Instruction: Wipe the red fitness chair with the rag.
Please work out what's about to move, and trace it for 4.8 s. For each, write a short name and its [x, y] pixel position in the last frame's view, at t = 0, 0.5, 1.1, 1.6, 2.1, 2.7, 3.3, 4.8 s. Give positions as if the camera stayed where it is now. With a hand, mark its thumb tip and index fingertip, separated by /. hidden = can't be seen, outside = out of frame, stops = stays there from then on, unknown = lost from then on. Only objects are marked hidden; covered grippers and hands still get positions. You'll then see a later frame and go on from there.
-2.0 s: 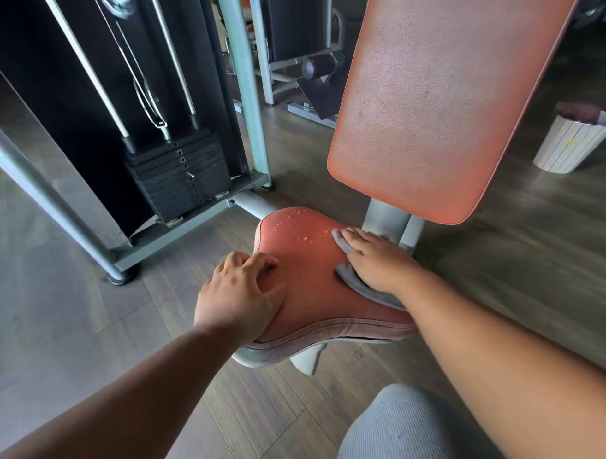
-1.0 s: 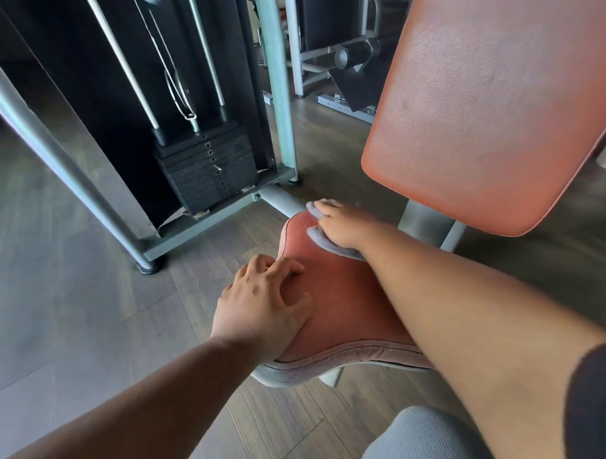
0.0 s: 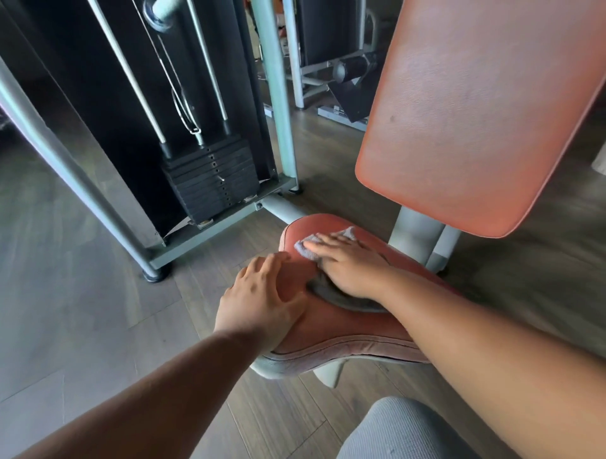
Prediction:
gray rag: [333, 274] [356, 314] [318, 312] [336, 314] [326, 296] [307, 256] [313, 248] [337, 293]
left hand: [303, 292]/[291, 255] [368, 309]/[345, 262] [348, 371]/[318, 279] [359, 350]/[336, 289] [366, 339]/[331, 278] [337, 262]/[333, 267] [342, 243]/[328, 232] [309, 290]/[292, 266]
right hand: [319, 258]/[303, 238] [413, 281]/[396, 263] [421, 281]/[400, 262] [391, 270]/[396, 260] [391, 271]/[395, 259] [386, 270]/[389, 248] [387, 269]/[389, 246] [366, 267]/[367, 243]

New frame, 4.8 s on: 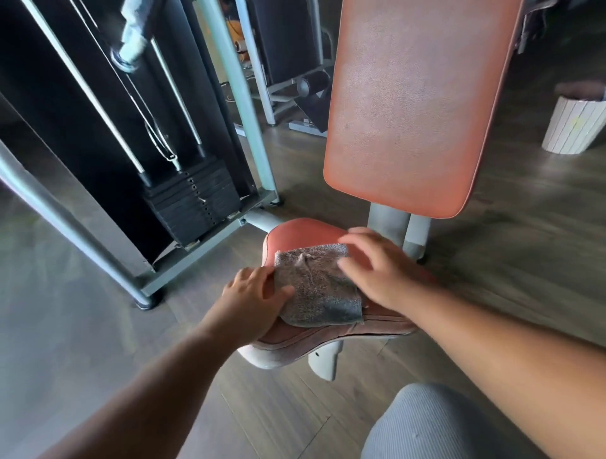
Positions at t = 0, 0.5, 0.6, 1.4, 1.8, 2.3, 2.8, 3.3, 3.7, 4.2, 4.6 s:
gray rag: [317, 285] [292, 237] [285, 240] [345, 248] [354, 258] [370, 289] [321, 295] [298, 296] [314, 306] [312, 300] [301, 310]
left hand: [291, 285]/[274, 267] [291, 282]/[272, 253] [287, 282]/[265, 249] [282, 288]/[273, 264] [281, 287]/[274, 264] [276, 287]/[273, 266] [269, 273]/[279, 275] [249, 258]/[260, 260] [352, 323]/[331, 262] [360, 336]/[325, 273] [317, 357]/[300, 296]
right hand: [338, 257]/[338, 237] [285, 237]/[286, 221] [272, 243]/[269, 225] [340, 243]/[341, 225] [347, 255]/[359, 238] [356, 306]/[355, 277] [315, 313]/[312, 288] [260, 312]/[254, 288] [361, 261]/[349, 248] [361, 258]/[350, 246] [365, 258]/[352, 246]

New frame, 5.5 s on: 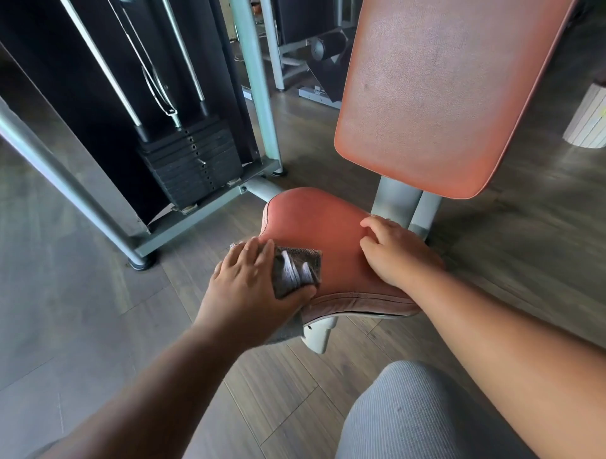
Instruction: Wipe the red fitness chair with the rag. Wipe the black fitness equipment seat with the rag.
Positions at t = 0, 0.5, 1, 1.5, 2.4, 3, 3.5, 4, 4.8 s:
gray rag: [286, 279] [293, 208] [315, 244] [278, 272] [295, 218] [367, 240] [375, 244] [175, 157] hidden
left hand: [312, 283]/[272, 246] [312, 195]/[290, 188] [335, 239]/[344, 208] [250, 208]/[256, 209] [273, 250]/[263, 240] [272, 249]/[265, 240] [269, 258]/[264, 242] outside unknown
right hand: [367, 233]/[360, 220] [364, 234]/[363, 222] [370, 233]/[364, 223] [326, 227]/[321, 211] [294, 216]/[288, 200] [371, 238]/[371, 219] [377, 252]/[392, 249] [201, 94]/[242, 166] unknown

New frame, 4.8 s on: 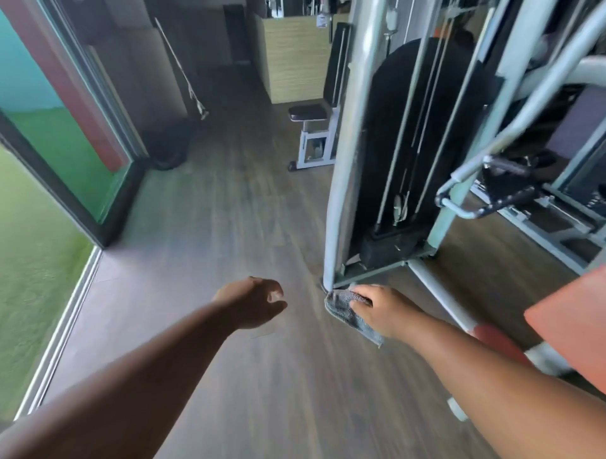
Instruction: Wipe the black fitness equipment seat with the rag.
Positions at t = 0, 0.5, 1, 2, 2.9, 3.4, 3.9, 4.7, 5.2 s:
gray rag: [350, 312] [283, 213] [264, 148] [280, 90] [305, 85] [312, 87] [314, 107] stops
left hand: [283, 298]/[280, 294] [254, 206]/[253, 207] [236, 149]/[235, 152] [262, 85]/[262, 89] [291, 83]/[292, 86] [299, 89]/[299, 92] [301, 106]/[300, 103] stops
right hand: [349, 298]/[345, 287] [285, 208]/[286, 211] [260, 144]/[263, 147] [281, 88]/[285, 90] [305, 83]/[307, 86] [312, 86]/[316, 88] [315, 107]/[317, 106] [313, 108]/[315, 105] [310, 106]/[311, 103]

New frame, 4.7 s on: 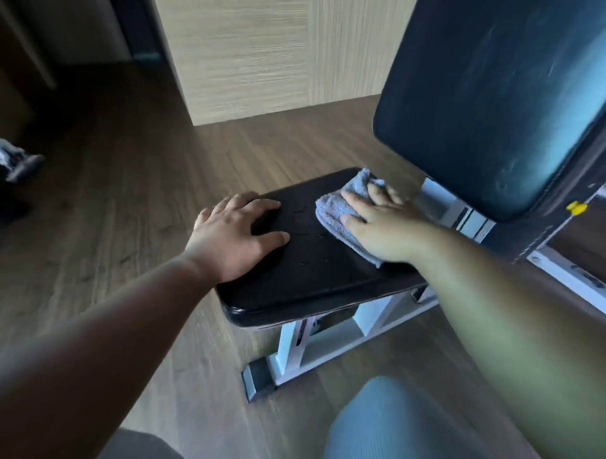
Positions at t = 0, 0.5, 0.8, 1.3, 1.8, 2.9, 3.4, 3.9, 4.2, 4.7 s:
gray rag: [348, 213] [324, 189] [363, 236] [333, 199] [322, 225] [344, 261] [335, 225] [326, 226] [359, 193] [349, 207]
left hand: [287, 233]/[278, 201] [286, 233]/[278, 201] [287, 235]/[278, 202] [286, 234]/[278, 201] [286, 234]/[279, 200] [269, 230]/[279, 201] stops
right hand: [347, 212]/[345, 187] [318, 189]/[315, 170] [354, 234]/[344, 204] [326, 198]/[321, 178] [311, 217]/[305, 193] [344, 251]/[326, 220] [327, 225]/[307, 204] [324, 224]/[308, 204] [359, 154]/[347, 166] [341, 204]/[338, 182]

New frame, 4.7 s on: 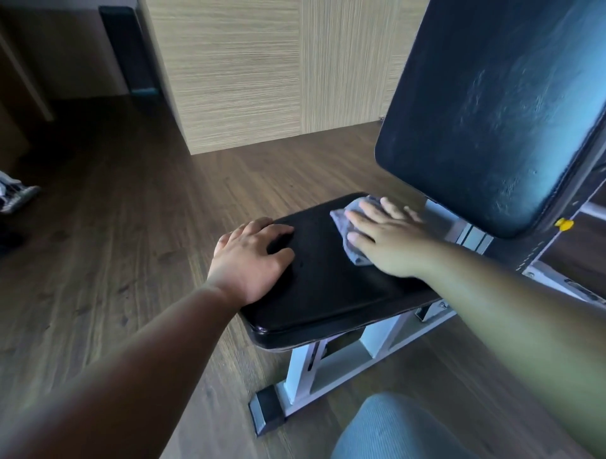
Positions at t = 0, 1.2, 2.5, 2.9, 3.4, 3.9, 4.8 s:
gray rag: [360, 229] [313, 217] [366, 269] [347, 276] [327, 292] [274, 241] [324, 208]
left hand: [288, 250]/[294, 225] [288, 250]/[292, 227] [411, 298]/[384, 236] [398, 316]/[371, 245] [346, 335]/[324, 276] [306, 259]/[266, 227] [340, 220]/[334, 228]
right hand: [353, 226]/[348, 205] [299, 227]/[294, 204] [414, 229]/[391, 221] [404, 236]/[381, 218] [410, 238]/[384, 220] [407, 237]/[384, 217] [405, 237]/[387, 215]

